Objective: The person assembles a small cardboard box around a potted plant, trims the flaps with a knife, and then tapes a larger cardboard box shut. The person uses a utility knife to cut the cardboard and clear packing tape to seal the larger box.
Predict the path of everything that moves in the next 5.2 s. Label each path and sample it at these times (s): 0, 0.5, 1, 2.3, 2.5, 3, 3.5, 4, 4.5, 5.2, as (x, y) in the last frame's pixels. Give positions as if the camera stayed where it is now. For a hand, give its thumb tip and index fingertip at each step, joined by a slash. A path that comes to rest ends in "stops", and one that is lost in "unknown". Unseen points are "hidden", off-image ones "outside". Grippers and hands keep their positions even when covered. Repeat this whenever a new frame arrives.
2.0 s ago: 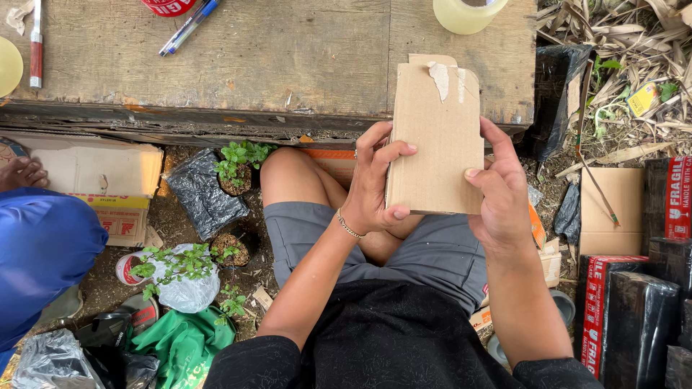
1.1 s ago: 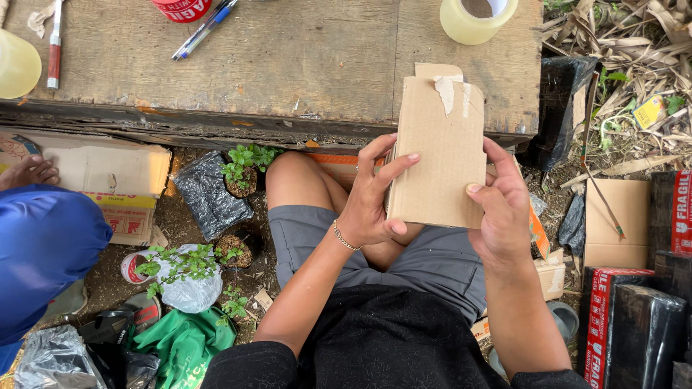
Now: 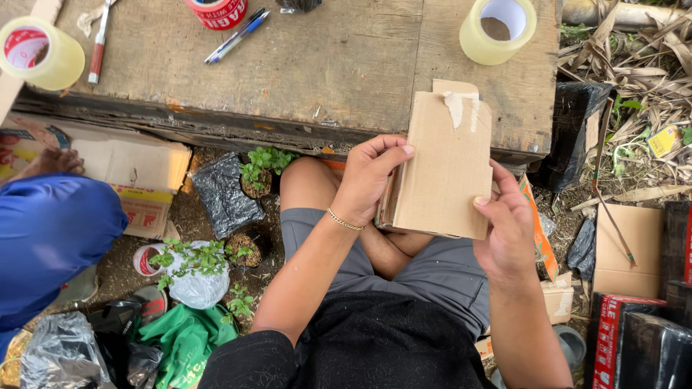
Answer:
large cardboard sheet (box lid): (444, 165) (361, 48) (452, 65) (464, 98) (471, 98) (471, 102) (462, 98) (461, 95) (461, 102) (471, 104)
knife with long dark blade: hidden hidden hidden (498, 130) (490, 127) (516, 111) (472, 69) (472, 65) (457, 108) (483, 80)
square cardboard box with plant inside: (387, 205) (433, 197) stops
left hand: (409, 147)/(413, 147) (337, 76)/(337, 72) (429, 81)/(430, 72) (460, 79)/(459, 77) (465, 84)/(463, 80) (464, 91)/(464, 81) (455, 91)/(452, 87) (454, 91)/(454, 91) (455, 85)/(454, 83) (466, 96)/(466, 95)
right hand: (481, 199)/(483, 162) (507, 167)/(509, 162) (463, 136)/(451, 146) (502, 149)/(490, 158) (494, 144)/(483, 160) (501, 141)/(489, 144) (462, 98)/(470, 113) (459, 97)/(466, 109) (447, 133)/(456, 138) (468, 113)/(476, 126)

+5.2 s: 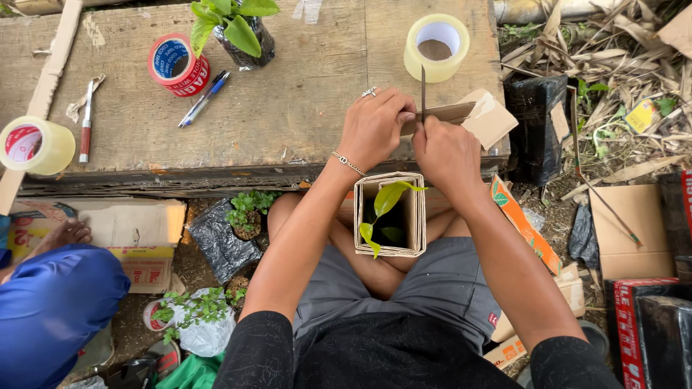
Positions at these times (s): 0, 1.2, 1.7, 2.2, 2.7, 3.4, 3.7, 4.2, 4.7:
large cardboard sheet (box lid): (413, 121) (415, 115) (415, 115) (415, 116) (420, 120) (420, 122) (425, 113) (426, 123) (427, 130)
knife with long dark blade: (423, 97) (422, 100) (422, 89) (424, 117) (422, 140) (424, 134) (423, 118) (420, 133) (419, 147)
left hand: (407, 115)/(405, 114) (413, 104)/(410, 103) (413, 102)/(411, 101) (414, 104)/(412, 103) (418, 107)/(418, 100) (432, 108)/(428, 103) (430, 113)/(427, 105) stops
right hand: (416, 129)/(428, 139) (420, 124)/(428, 139) (420, 116)/(430, 128) (419, 142)/(429, 154) (415, 167)/(425, 177) (423, 158)/(433, 174) (420, 128)/(429, 142) (414, 149)/(425, 160) (413, 172)/(423, 179)

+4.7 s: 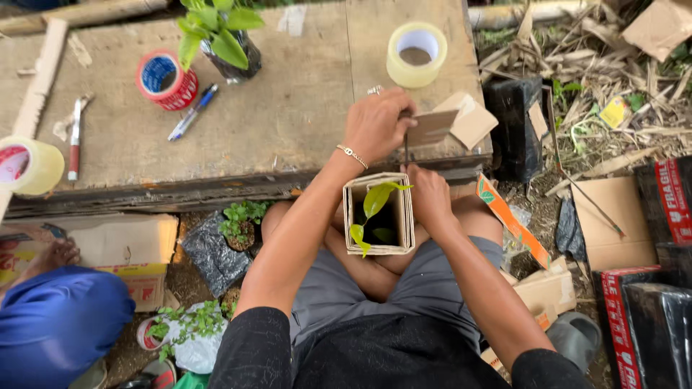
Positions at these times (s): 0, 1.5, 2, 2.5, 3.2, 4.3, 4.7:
large cardboard sheet (box lid): (412, 130) (419, 128) (418, 122) (414, 128) (416, 126) (387, 142) (370, 79)
knife with long dark blade: (407, 147) (412, 140) (412, 125) (408, 151) (406, 143) (443, 195) (500, 193)
left hand: (415, 118)/(410, 111) (416, 134)/(413, 115) (414, 128)/(410, 109) (414, 126)/(410, 110) (416, 129)/(410, 111) (406, 124)/(403, 100) (333, 69)/(333, 65)
right hand: (401, 172)/(411, 178) (412, 151)/(420, 163) (404, 145)/(413, 156) (405, 168)/(415, 180) (405, 155)/(414, 168) (435, 211)/(444, 231) (478, 201)/(464, 216)

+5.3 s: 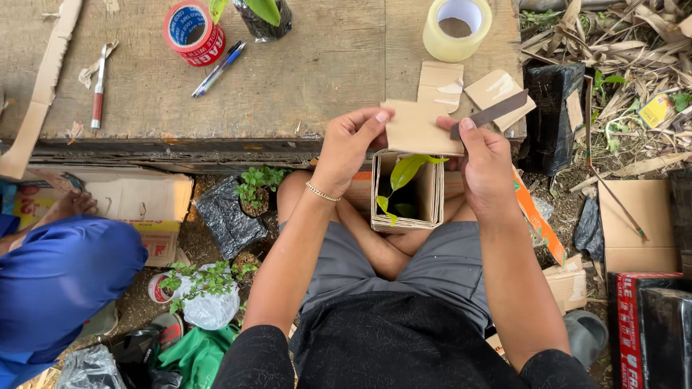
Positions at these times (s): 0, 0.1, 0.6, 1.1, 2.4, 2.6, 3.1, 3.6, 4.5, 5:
large cardboard sheet (box lid): (423, 129) (421, 137) (422, 142) (423, 158) (424, 195) (420, 196) (428, 199) (437, 184) (432, 189) (430, 186)
knife with long dark blade: (491, 113) (486, 118) (503, 135) (505, 148) (508, 191) (507, 207) (516, 210) (530, 189) (523, 197) (523, 193)
square cardboard box with plant inside: (408, 190) (408, 190) (410, 202) (407, 208) (395, 203) (399, 203) (403, 205) (410, 193) (398, 192) (401, 187)
left hand: (383, 116)/(392, 115) (380, 125)/(393, 128) (374, 171)/(380, 141) (383, 243)/(354, 147) (417, 215)/(362, 158) (418, 231)/(374, 160) (420, 255)/(382, 155) (427, 243)/(391, 145) (409, 222)/(405, 174) (401, 217)/(397, 170)
right hand: (467, 120)/(444, 126) (464, 126)/(440, 136) (467, 146)/(446, 149) (470, 153)/(449, 161) (468, 197)/(454, 201) (459, 201)/(447, 207) (469, 205)/(457, 208) (486, 191)/(471, 198) (485, 199)/(470, 203) (505, 197)/(476, 196)

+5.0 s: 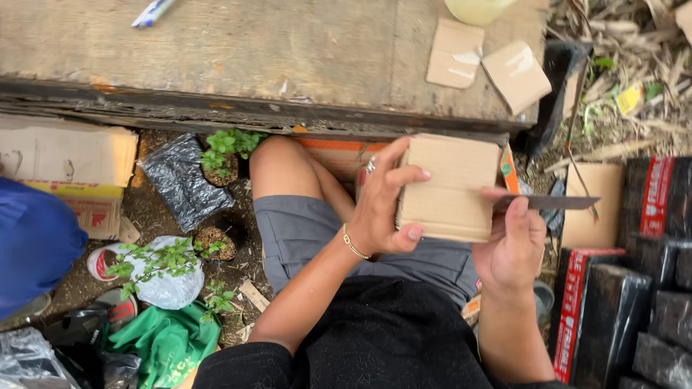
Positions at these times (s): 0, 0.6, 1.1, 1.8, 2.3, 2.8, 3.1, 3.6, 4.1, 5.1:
large cardboard sheet (box lid): (450, 188) (442, 181) (458, 170) (451, 31) (414, 47) (423, 57) (428, 60) stops
knife with long dark blade: (546, 203) (550, 220) (585, 191) (613, 133) (469, 62) (482, 32) (453, 15) (456, 6) (448, 28) (446, 55)
square cardboard box with plant inside: (422, 190) (439, 186) (430, 194) stops
small cardboard scrap with rounded corner: (455, 54) (455, 54) (455, 54) (455, 54) (455, 54) (489, 55) (498, 56) stops
left hand: (423, 228)/(421, 171) (419, 214)/(420, 165) (467, 234)/(473, 205) (445, 29)/(430, 19) (415, 22)/(416, 17) (425, 41)/(415, 38) (425, 48)/(415, 48) (428, 53)/(422, 51) (423, 53)/(426, 51) (430, 45)/(437, 35)
right hand: (525, 205)/(491, 199) (513, 225)/(484, 221) (538, 200)/(506, 196) (563, 128)/(533, 121) (457, 78)/(453, 64) (470, 68)/(473, 80) (446, 55)/(453, 71) (445, 48)/(450, 65) (436, 70)/(441, 81) (446, 89)/(448, 108)

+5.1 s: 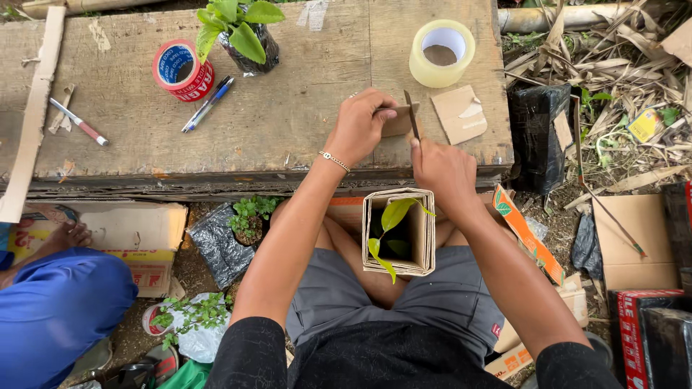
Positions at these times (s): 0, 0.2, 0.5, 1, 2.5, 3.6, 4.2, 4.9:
large cardboard sheet (box lid): (396, 120) (401, 126) (403, 121) (404, 129) (411, 139) (450, 133) (419, 139) (417, 132)
knife with long dark blade: (412, 117) (417, 94) (416, 103) (418, 142) (416, 149) (467, 163) (443, 144) (439, 134)
left hand: (392, 112)/(395, 104) (397, 115)/(399, 109) (396, 114)/(398, 108) (399, 125)/(399, 122) (421, 126)/(418, 129) (433, 163)/(429, 109) (423, 151)/(406, 126) (450, 108)/(445, 84)
right hand: (416, 143)/(425, 158) (413, 120)/(423, 138) (412, 131)/(421, 146) (413, 170)/(425, 185) (411, 159)/(420, 171) (462, 178)/(466, 198) (438, 166)/(446, 184) (433, 159)/(441, 177)

